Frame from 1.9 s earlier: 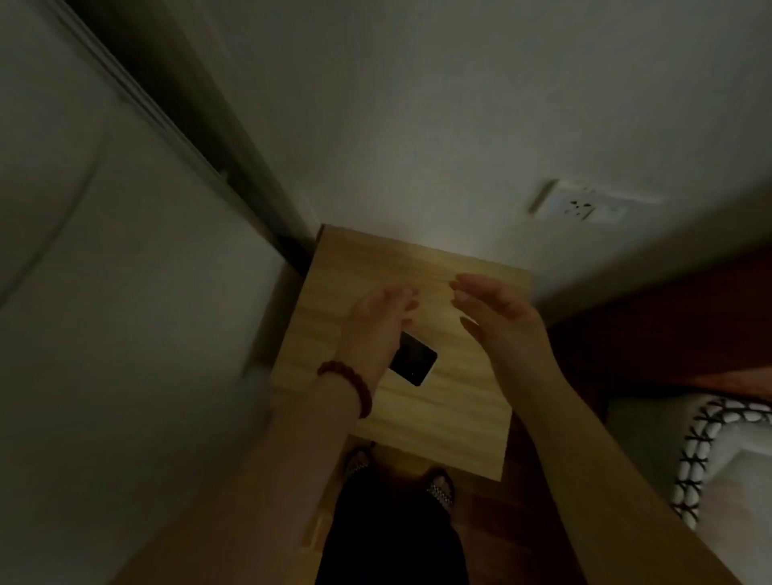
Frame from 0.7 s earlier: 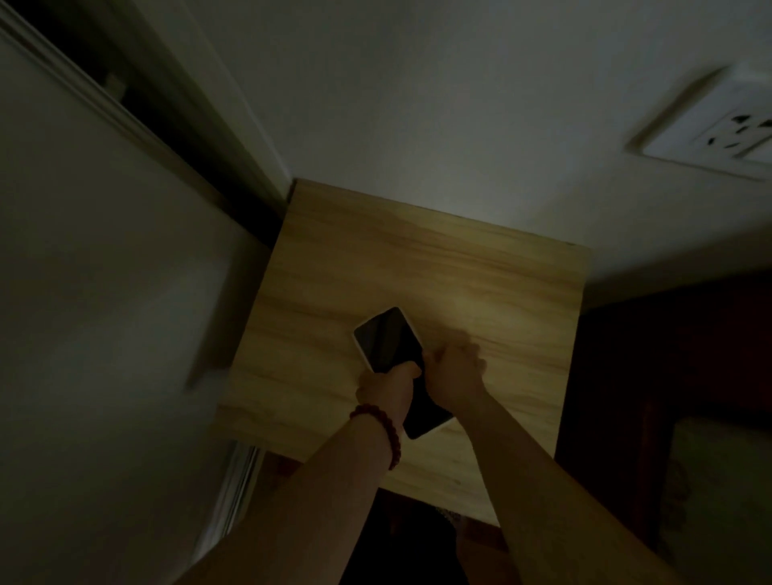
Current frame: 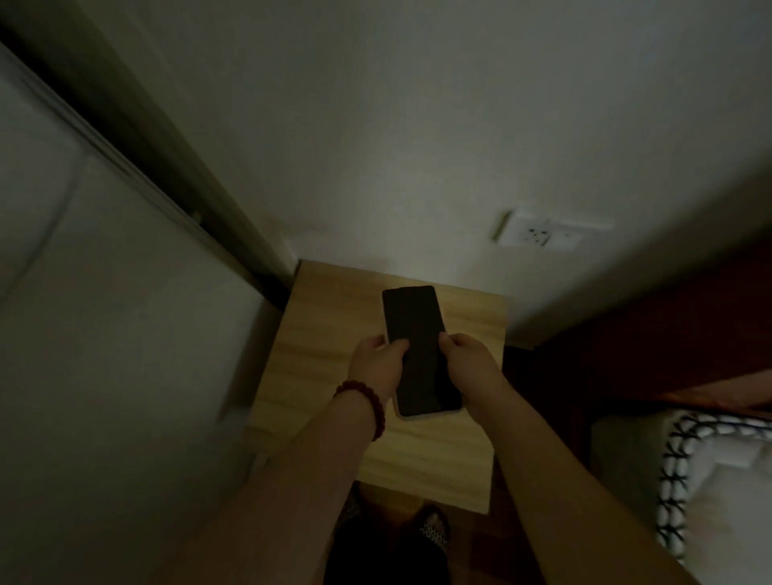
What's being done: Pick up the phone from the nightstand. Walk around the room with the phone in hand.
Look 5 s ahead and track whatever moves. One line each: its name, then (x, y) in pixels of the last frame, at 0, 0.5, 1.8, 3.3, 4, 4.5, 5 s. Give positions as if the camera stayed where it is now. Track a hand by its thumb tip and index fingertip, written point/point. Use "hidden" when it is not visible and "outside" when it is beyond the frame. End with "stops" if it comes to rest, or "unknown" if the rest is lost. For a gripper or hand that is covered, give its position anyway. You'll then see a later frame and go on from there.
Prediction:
left hand: (408, 341)/(410, 337) (669, 268)/(631, 264) unknown
right hand: (440, 331)/(427, 344) (744, 280)/(680, 308) unknown

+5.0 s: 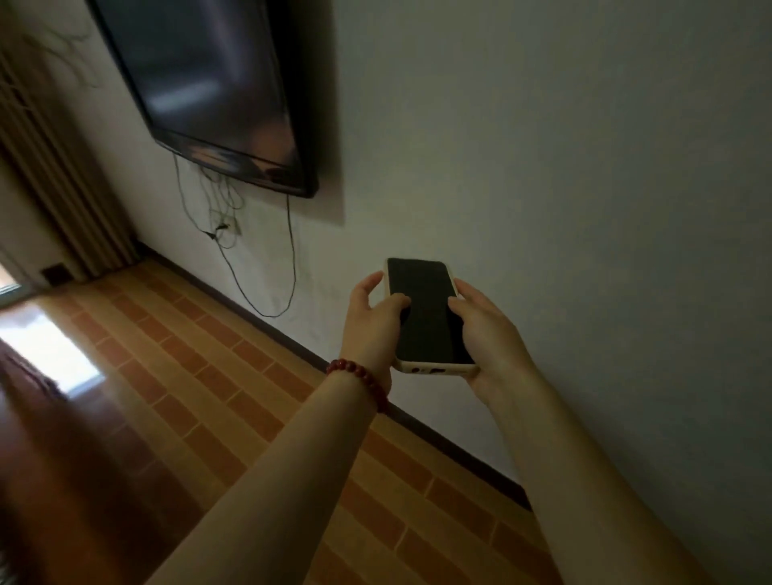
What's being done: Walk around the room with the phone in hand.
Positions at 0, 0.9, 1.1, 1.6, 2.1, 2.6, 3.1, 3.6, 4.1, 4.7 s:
black smartphone in light case: (428, 314) (185, 184) (151, 174) (69, 135) outside outside outside outside outside outside
left hand: (404, 294)/(383, 275) (162, 174)/(145, 168) (127, 164)/(113, 160) (47, 125)/(32, 123) outside outside outside outside outside outside
right hand: (453, 297)/(452, 275) (195, 172)/(194, 163) (160, 164)/(157, 155) (78, 127)/(71, 121) outside outside outside outside outside outside

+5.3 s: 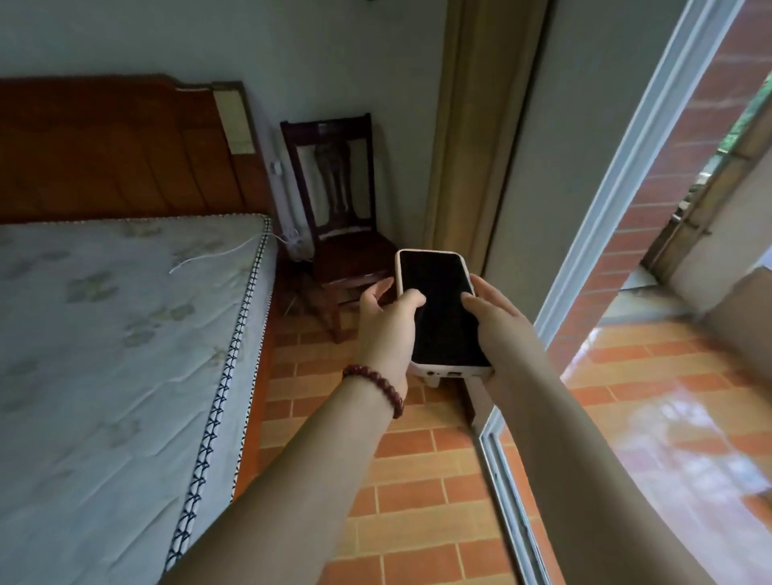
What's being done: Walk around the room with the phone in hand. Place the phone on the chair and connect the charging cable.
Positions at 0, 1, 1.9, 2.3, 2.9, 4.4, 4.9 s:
black smartphone in light case: (439, 311) (269, 158) (177, 178) (173, 222) (179, 262) (280, 219) (316, 210)
white charging cable: (239, 246) (239, 246) (239, 246) (239, 246) (236, 248) (301, 235) (326, 233)
left hand: (421, 296)/(399, 277) (257, 149)/(261, 154) (170, 171)/(170, 175) (171, 218)/(170, 223) (177, 262)/(172, 263) (280, 219)/(277, 217) (318, 209)/(315, 210)
right hand: (465, 298)/(462, 271) (274, 149)/(273, 149) (179, 173)/(179, 176) (176, 218)/(174, 221) (194, 261)/(188, 258) (296, 218)/(291, 219) (336, 210)/(332, 214)

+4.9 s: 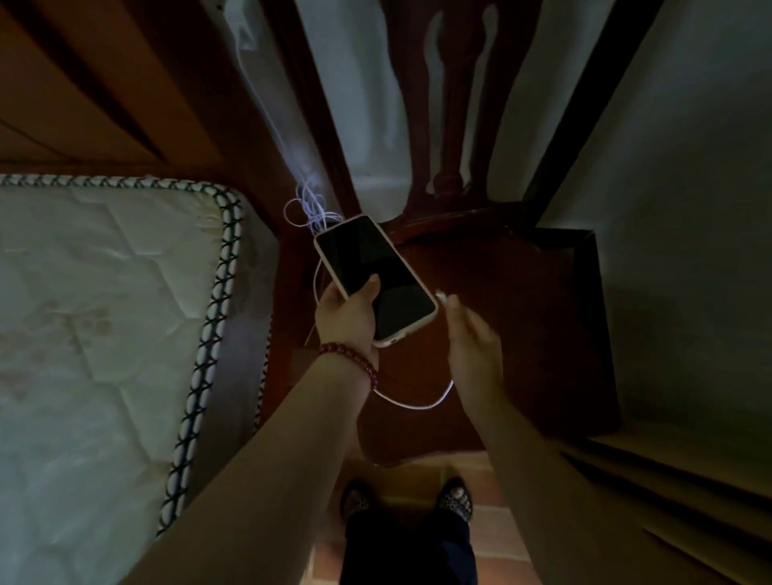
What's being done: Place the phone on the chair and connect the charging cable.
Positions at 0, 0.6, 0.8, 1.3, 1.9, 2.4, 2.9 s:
black smartphone in light case: (375, 279) (404, 277) (402, 281) (393, 296) (431, 333) (436, 338) (440, 338)
white charging cable: (404, 405) (411, 399) (409, 399) (404, 402) (351, 386) (347, 392) (347, 392)
left hand: (379, 280)/(370, 268) (410, 276)/(393, 268) (408, 280)/(394, 270) (398, 298)/(383, 288) (433, 337)/(422, 326) (429, 350)/(426, 344) (437, 359)/(436, 325)
right hand: (450, 298)/(430, 299) (446, 337)/(450, 353) (440, 336)/(443, 357) (427, 345)/(433, 369) (451, 350)/(443, 334) (458, 360)/(450, 345) (471, 349)/(462, 332)

